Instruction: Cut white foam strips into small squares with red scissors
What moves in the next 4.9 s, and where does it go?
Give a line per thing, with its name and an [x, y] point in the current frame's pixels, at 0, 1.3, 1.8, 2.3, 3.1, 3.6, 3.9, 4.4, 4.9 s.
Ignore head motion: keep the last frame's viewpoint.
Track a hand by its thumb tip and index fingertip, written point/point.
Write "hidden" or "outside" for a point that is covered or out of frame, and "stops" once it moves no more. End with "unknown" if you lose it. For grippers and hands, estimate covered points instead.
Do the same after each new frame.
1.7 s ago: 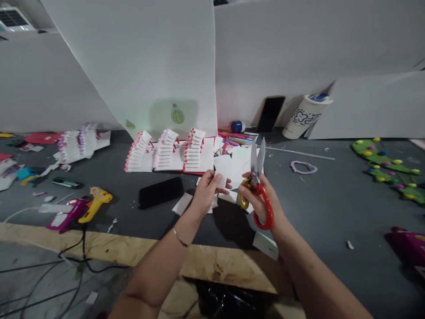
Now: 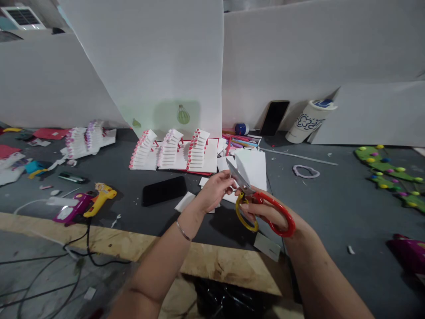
red and yellow handled scissors: [250, 192] [278, 177] [284, 177] [267, 180] [255, 185] [253, 191] [292, 175] [294, 173] [301, 173]
small white foam piece: [233, 181] [236, 198] [230, 196] stops
small white foam piece: hidden hidden [213, 200] [229, 191] [224, 190] [218, 178] [232, 190] [255, 208] [259, 202]
left hand: [236, 180]/[235, 179] [241, 192]/[242, 198] [210, 209]/[211, 201] [229, 185]/[220, 186] [229, 186]/[224, 187] [224, 183]/[220, 183] [236, 197]/[230, 196] [247, 217]/[249, 203] [252, 208]/[254, 200]
right hand: [242, 206]/[236, 196] [260, 179]/[263, 173] [267, 178]/[268, 174] [250, 184]/[254, 176] [255, 183]/[243, 187] [241, 196]/[241, 191] [271, 175]/[276, 170] [275, 172]/[282, 168] [283, 170]/[289, 166]

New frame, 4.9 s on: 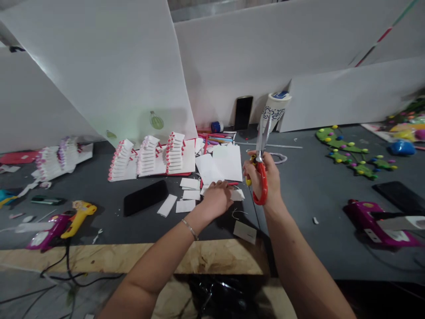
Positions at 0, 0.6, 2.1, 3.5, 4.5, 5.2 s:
red and yellow handled scissors: [259, 162] [261, 163] [207, 199] [216, 198] stops
small white foam piece: hidden [212, 212] [182, 178] [192, 174] stops
left hand: [231, 201]/[233, 193] [210, 208]/[208, 207] [191, 179]/[191, 181] [203, 175]/[203, 176] stops
right hand: [244, 162]/[250, 157] [245, 162]/[252, 157] [203, 200]/[204, 210] [210, 201]/[212, 204] stops

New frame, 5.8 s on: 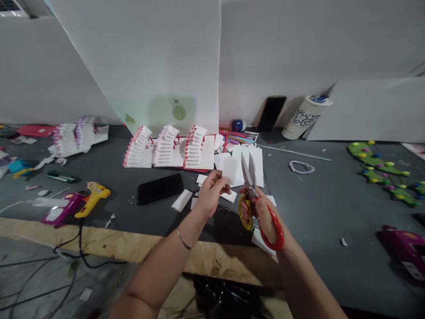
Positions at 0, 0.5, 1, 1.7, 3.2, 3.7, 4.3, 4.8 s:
red and yellow handled scissors: [253, 194] [265, 194] [241, 203] [241, 204] hidden hidden [246, 199] [257, 193]
small white foam piece: [229, 170] [241, 192] [215, 176] [214, 175] [214, 176] [214, 175] [218, 178] [225, 179]
left hand: [229, 179]/[226, 180] [243, 194]/[235, 191] [222, 175]/[216, 181] [221, 174]/[216, 183] [221, 174]/[216, 189] [222, 174]/[217, 189] [227, 176]/[219, 184] [229, 177]/[222, 184]
right hand: [256, 197]/[240, 195] [251, 191]/[249, 191] [241, 209]/[230, 205] [241, 211]/[231, 204] unknown

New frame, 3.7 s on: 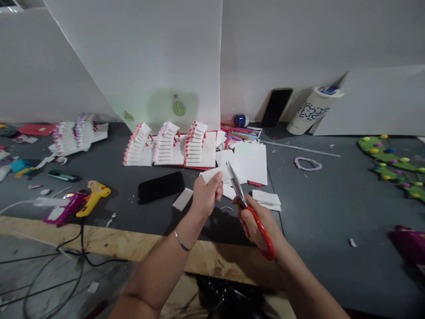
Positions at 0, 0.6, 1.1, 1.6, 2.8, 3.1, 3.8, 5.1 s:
red and yellow handled scissors: hidden [249, 198] [260, 192] [260, 191] [323, 181] [343, 183] [312, 191] [271, 198]
small white foam piece: [215, 174] [219, 176] [227, 178] [235, 184] [265, 191] [263, 199] stops
small white foam piece: hidden hidden hidden hidden [207, 205] [207, 205] [208, 200] [256, 210]
left hand: [224, 173]/[218, 188] [229, 175]/[221, 182] [230, 175]/[223, 183] [241, 187]/[232, 183] [254, 189]/[255, 185] [237, 188]/[241, 188] [201, 202]/[205, 202] [239, 210]/[252, 204]

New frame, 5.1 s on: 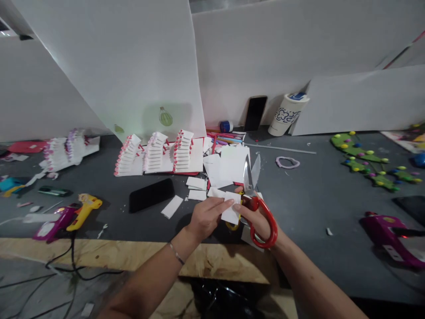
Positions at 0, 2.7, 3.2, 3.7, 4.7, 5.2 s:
red and yellow handled scissors: [251, 198] hidden hidden [228, 217] [227, 212] [228, 209]
small white foam piece: [231, 208] [191, 184] [190, 186] [192, 188] [195, 186] [197, 185]
left hand: [223, 211]/[234, 204] [203, 186]/[207, 186] [203, 187]/[207, 188] [206, 188]/[208, 192] [210, 191]/[212, 195] [213, 193]/[214, 198]

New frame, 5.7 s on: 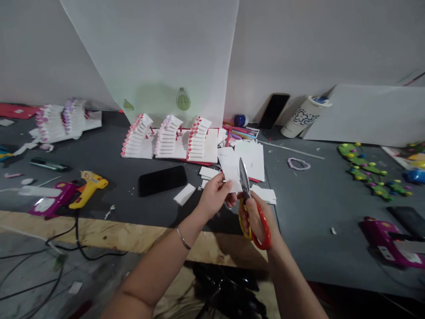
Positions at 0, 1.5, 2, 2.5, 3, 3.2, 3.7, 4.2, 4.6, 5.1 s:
red and yellow handled scissors: hidden [329, 180] [326, 178] [315, 178] [294, 181] [282, 177] [276, 162] [280, 152] stops
small white foam piece: [231, 173] [265, 188] [274, 191] [272, 191] hidden hidden hidden hidden hidden hidden
small white foam piece: hidden [209, 183] [209, 183] [211, 184] [228, 181] [247, 170] [247, 166] [248, 161] [247, 162] [248, 164]
left hand: [236, 181]/[233, 186] [257, 191]/[255, 185] [265, 201]/[263, 185] [208, 186]/[208, 181] [230, 178]/[229, 180] [247, 177]/[251, 172] [253, 174]/[258, 160] unknown

